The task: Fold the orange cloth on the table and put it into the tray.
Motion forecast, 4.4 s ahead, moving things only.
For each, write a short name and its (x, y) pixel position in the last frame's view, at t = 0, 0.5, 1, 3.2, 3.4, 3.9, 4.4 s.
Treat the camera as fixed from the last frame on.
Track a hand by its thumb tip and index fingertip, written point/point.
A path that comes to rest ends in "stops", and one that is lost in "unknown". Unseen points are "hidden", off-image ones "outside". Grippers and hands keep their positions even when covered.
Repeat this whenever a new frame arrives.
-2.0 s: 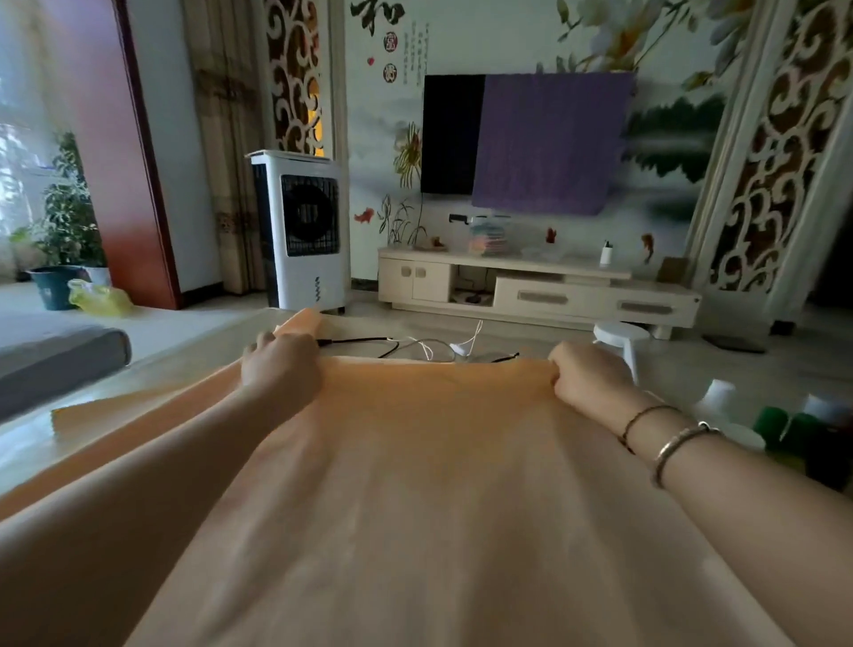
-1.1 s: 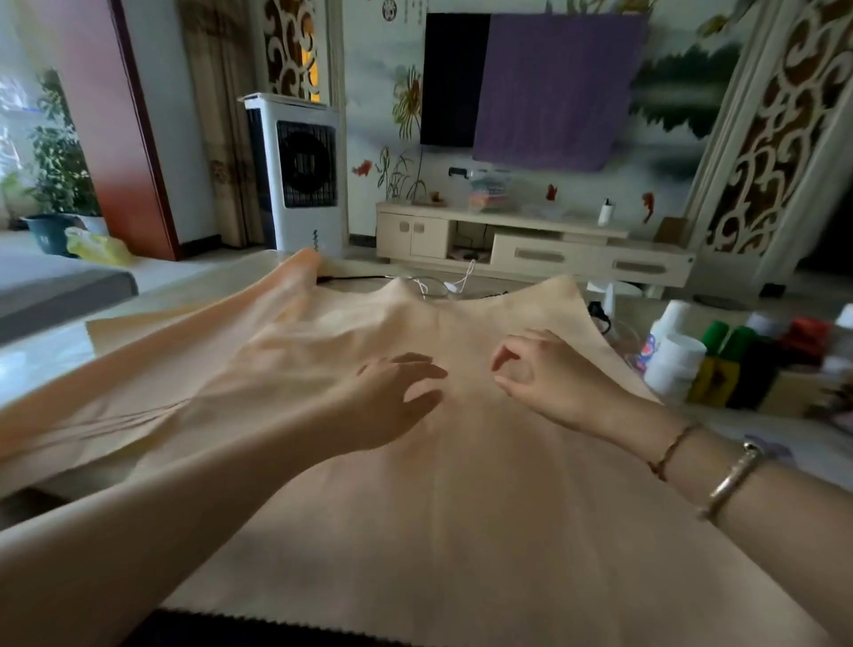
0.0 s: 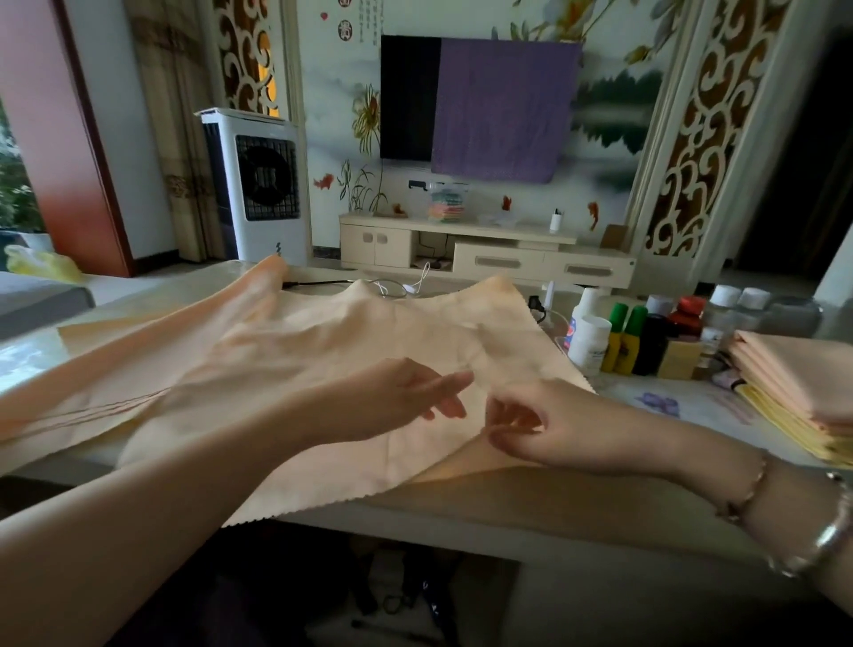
orange cloth: (373, 380) (381, 359) (385, 420) (363, 415) (357, 408) (360, 405) (332, 406)
left hand: (479, 376)/(472, 415) (255, 343)/(263, 352) (231, 362)/(232, 367) (228, 376)/(210, 389) (224, 376)/(206, 385) (273, 366)/(280, 350) (442, 406)/(433, 369)
right hand: (484, 436)/(486, 437) (493, 337)/(499, 347) (486, 363)/(481, 370) (489, 381)/(504, 379) (470, 357)/(474, 365) (459, 354)/(460, 350) (467, 362)/(490, 359)

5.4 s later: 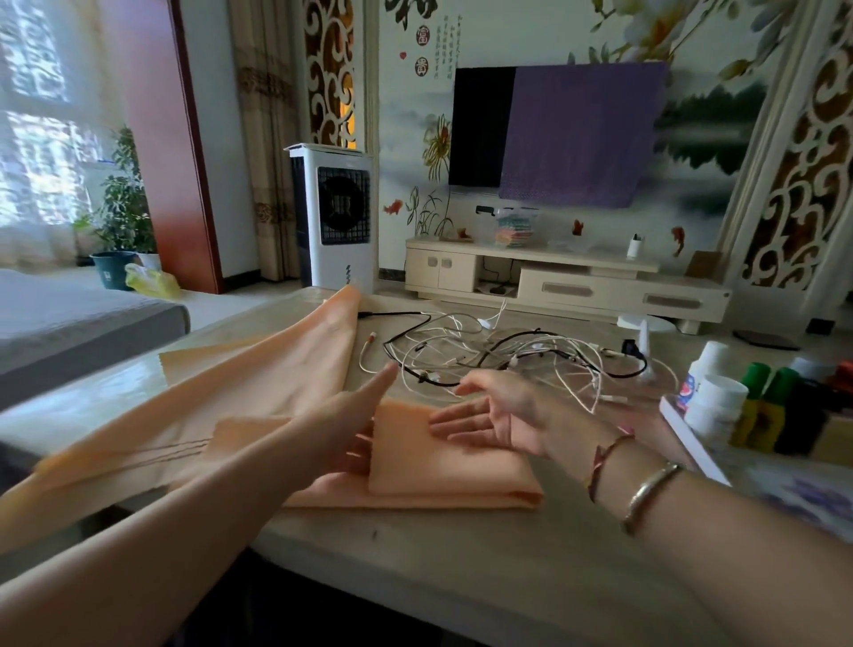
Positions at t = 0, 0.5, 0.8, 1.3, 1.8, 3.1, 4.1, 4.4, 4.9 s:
orange cloth: (407, 460) (382, 468) (327, 469) (312, 468) (436, 467) (608, 372) outside outside outside
left hand: (404, 370)/(396, 426) (370, 423)/(370, 409) (265, 421)/(237, 393) (252, 422)/(226, 425) (443, 362)/(435, 363) (561, 383)/(582, 389) outside outside outside
right hand: (456, 387)/(447, 396) (385, 453)/(391, 411) (378, 471)/(389, 417) (372, 480)/(385, 419) (464, 406)/(451, 405) (605, 319)/(598, 319) outside outside outside

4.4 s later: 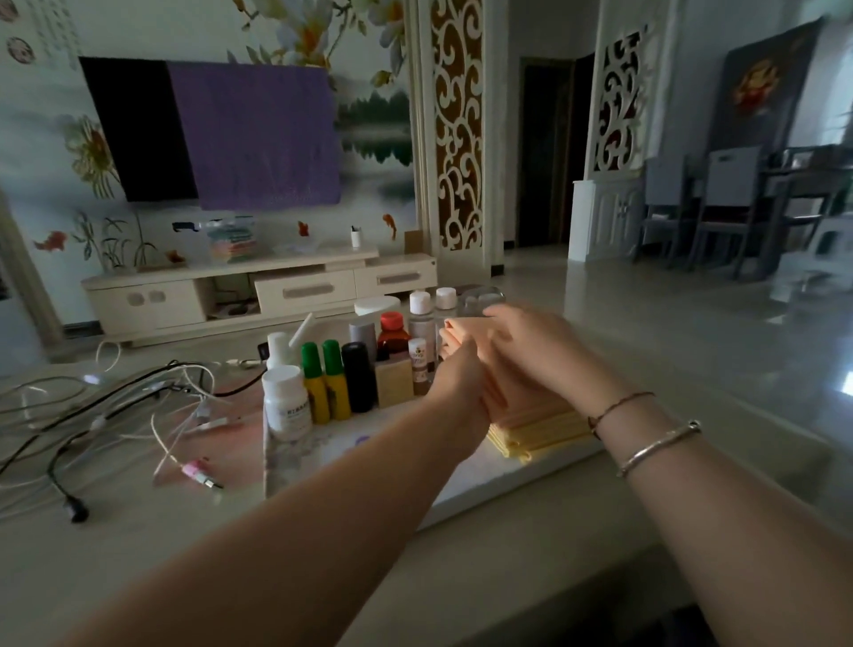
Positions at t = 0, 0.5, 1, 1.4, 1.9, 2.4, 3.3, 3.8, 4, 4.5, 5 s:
orange cloth: (507, 367) (500, 356) (355, 384) stops
left hand: (471, 340)/(500, 347) (453, 328)/(476, 347) (32, 414)/(55, 387) outside outside outside outside outside outside outside outside
right hand: (492, 325)/(481, 310) (489, 326)/(480, 328) (165, 384)/(141, 372) outside outside outside outside outside outside outside outside

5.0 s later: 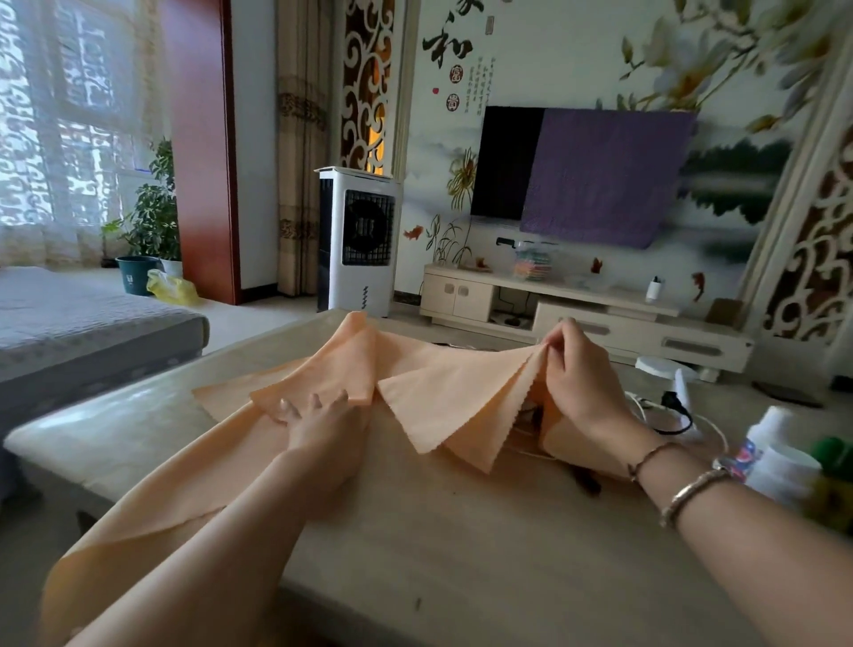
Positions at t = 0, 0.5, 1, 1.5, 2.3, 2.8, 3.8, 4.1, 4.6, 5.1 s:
orange cloth: (467, 394) (529, 419) (597, 439) (790, 404) (607, 453) (515, 409) (627, 510) (584, 447) (624, 430) (559, 583)
left hand: (358, 419)/(370, 402) (525, 476)/(514, 458) (537, 333)/(543, 346) (590, 54)/(626, 54) (427, 254)/(427, 263) (430, 359)/(397, 310) (504, 428)/(495, 443) (445, 381)/(465, 379) (351, 308)/(376, 322) (352, 445)/(342, 440)
right hand: (551, 341)/(544, 345) (612, 396)/(594, 391) (565, 440)/(569, 388) (760, 318)/(755, 329) (705, 361)/(688, 376) (550, 366)/(566, 318) (507, 561)/(535, 471) (574, 430)/(591, 434) (700, 438)/(703, 447) (725, 547)/(704, 554)

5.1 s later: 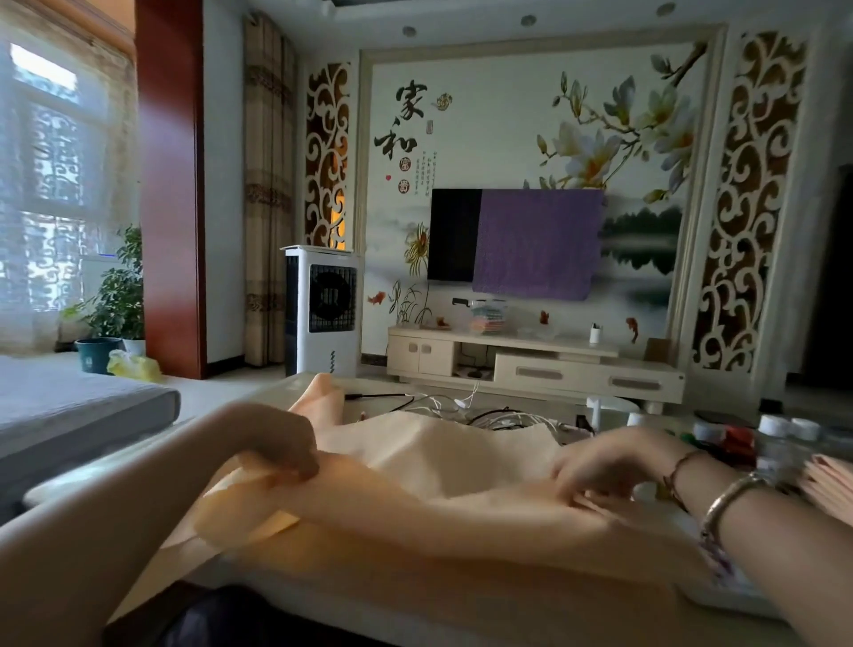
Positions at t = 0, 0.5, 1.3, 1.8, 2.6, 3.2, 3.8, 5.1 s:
orange cloth: (433, 500) (430, 482) (451, 479) (427, 474) (421, 471) (420, 468) (422, 509) (395, 511)
left hand: (318, 463)/(310, 464) (313, 426)/(312, 437) (370, 422)/(380, 416) (277, 457)/(250, 464) (244, 468)/(247, 448) (357, 516)/(379, 489) (320, 475)/(315, 495) (482, 527)/(453, 479)
right hand: (570, 501)/(560, 510) (530, 422)/(523, 425) (539, 409)/(527, 391) (424, 471)/(427, 461) (419, 501)/(432, 472) (489, 506)/(455, 481) (510, 476)/(514, 489) (506, 469)/(524, 473)

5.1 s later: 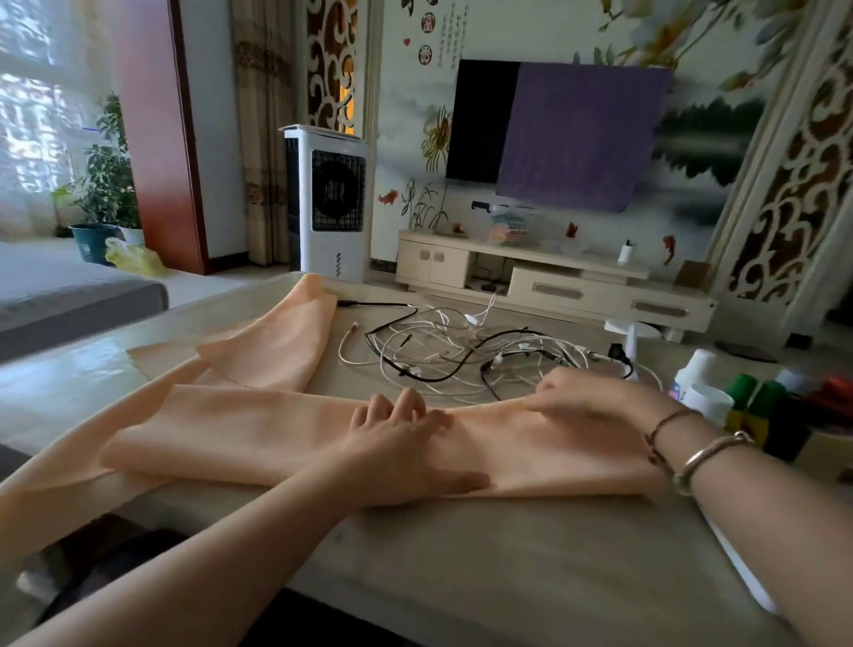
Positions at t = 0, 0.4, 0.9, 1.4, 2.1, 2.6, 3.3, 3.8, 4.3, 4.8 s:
orange cloth: (380, 447) (355, 439) (339, 439) (339, 446) (301, 440) (309, 422) (431, 440) (429, 437) (656, 346) outside
left hand: (488, 483)/(456, 413) (507, 483)/(466, 416) (506, 478)/(476, 408) (365, 391)/(342, 399) (206, 398)/(162, 366) (255, 342)/(248, 347) (420, 376)/(427, 366) (459, 422)/(446, 384) (615, 338)/(640, 340) outside
right hand: (524, 406)/(548, 414) (466, 370)/(477, 399) (471, 362)/(463, 359) (393, 383)/(391, 379) (335, 455)/(354, 404) (335, 458)/(346, 404) (464, 429)/(474, 407) (462, 422)/(471, 395) (713, 312)/(679, 314) outside

